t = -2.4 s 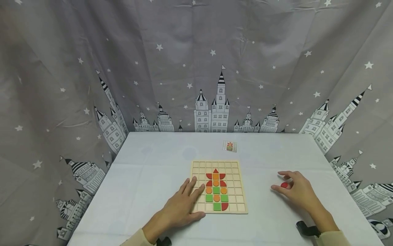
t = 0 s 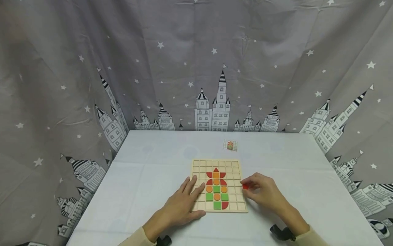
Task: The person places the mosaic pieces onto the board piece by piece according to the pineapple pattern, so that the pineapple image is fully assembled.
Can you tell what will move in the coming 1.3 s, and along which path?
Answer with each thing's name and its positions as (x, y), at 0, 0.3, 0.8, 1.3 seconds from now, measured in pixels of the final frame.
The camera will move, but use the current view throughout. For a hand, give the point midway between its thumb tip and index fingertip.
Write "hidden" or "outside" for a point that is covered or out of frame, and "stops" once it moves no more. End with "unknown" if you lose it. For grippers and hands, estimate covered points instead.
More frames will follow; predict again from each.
red quarter-circle mosaic piece: (246, 187) (233, 193) (216, 203) (211, 208)
right hand: (235, 187) (223, 193) (208, 204) (203, 208)

